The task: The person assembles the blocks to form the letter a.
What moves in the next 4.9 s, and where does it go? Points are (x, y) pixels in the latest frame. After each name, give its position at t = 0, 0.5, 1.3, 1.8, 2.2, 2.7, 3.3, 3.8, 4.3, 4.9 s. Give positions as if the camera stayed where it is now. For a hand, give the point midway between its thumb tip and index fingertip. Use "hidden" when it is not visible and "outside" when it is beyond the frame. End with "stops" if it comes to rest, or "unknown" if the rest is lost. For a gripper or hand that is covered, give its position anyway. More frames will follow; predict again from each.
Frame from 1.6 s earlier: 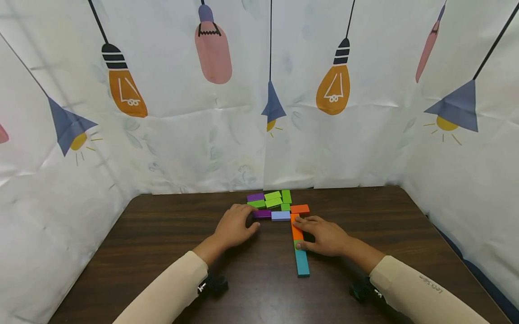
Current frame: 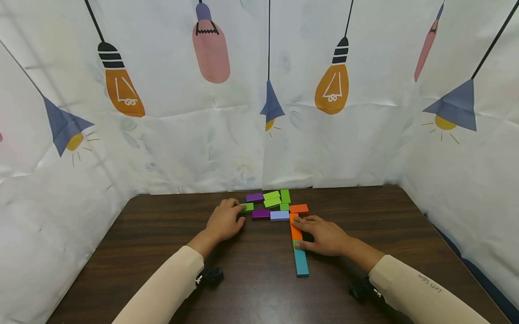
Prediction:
green block: (246, 207) (241, 209) (243, 211) (251, 220) (257, 227) (265, 235) (273, 241) (278, 246) (283, 246) (283, 246)
left hand: (237, 214) (231, 214) (232, 216) (241, 224) (246, 232) (255, 240) (263, 245) (269, 250) (273, 250) (274, 249)

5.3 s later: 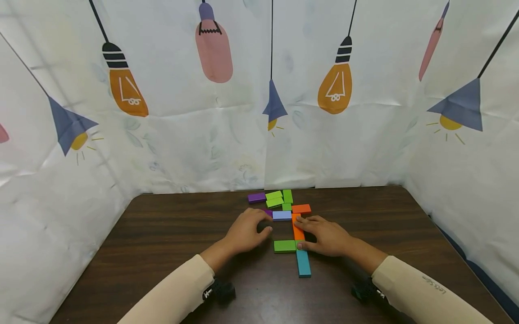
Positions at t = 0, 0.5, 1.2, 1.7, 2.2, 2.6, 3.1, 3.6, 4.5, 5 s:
violet block: (257, 197) (257, 197) (256, 198) (250, 201) (247, 205) (242, 209) (239, 211) (240, 220) (255, 238) (259, 245)
left hand: (264, 227) (249, 209) (247, 207) (242, 207) (237, 210) (233, 213) (229, 214) (230, 224) (243, 242) (247, 249)

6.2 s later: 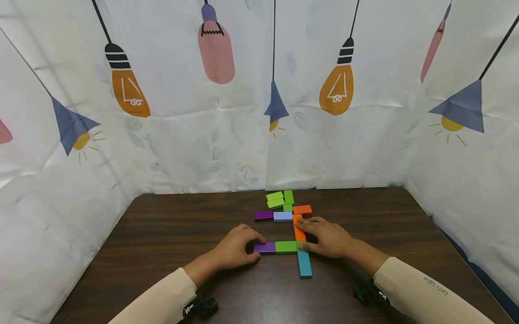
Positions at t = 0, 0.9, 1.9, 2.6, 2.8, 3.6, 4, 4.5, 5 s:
lime green block: (276, 203) (276, 203) (276, 203) (264, 205) (259, 205) (246, 210) (243, 216) (239, 221) (240, 221)
left hand: (254, 252) (258, 218) (265, 214) (254, 215) (249, 215) (235, 221) (232, 226) (230, 230) (228, 225)

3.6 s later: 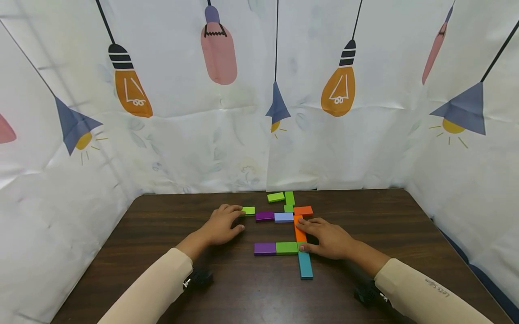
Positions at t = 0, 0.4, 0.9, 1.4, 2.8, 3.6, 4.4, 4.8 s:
lime green block: (247, 211) (244, 216) (241, 221) (241, 221) (240, 236) (244, 254) (248, 261) (249, 261)
left hand: (237, 222) (233, 227) (231, 230) (229, 225) (233, 242) (237, 260) (241, 267) (242, 268)

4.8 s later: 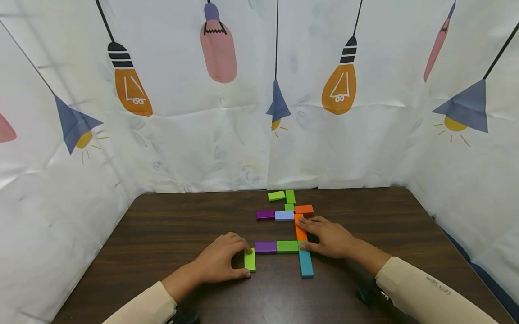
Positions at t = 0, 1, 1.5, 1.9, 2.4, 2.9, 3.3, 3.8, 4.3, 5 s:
lime green block: (277, 195) (277, 195) (277, 195) (277, 195) (276, 195) (266, 198) (252, 201) (246, 206) (243, 210) (243, 215)
left hand: (243, 266) (251, 223) (261, 213) (264, 209) (267, 210) (257, 209) (246, 210) (237, 214) (234, 214) (233, 220)

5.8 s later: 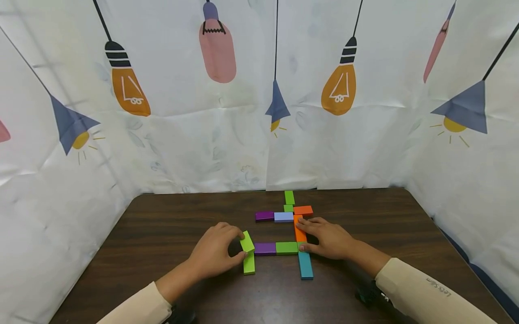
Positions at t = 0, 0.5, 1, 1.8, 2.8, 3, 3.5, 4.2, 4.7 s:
lime green block: (247, 241) (251, 259) (255, 274) (256, 287) (260, 284) stops
left hand: (236, 250) (240, 269) (245, 284) (247, 299) (246, 290) (247, 289) (247, 301) stops
right hand: (290, 237) (290, 237) (290, 237) (291, 237) (291, 237) (291, 237) (290, 238) (291, 236) (299, 220)

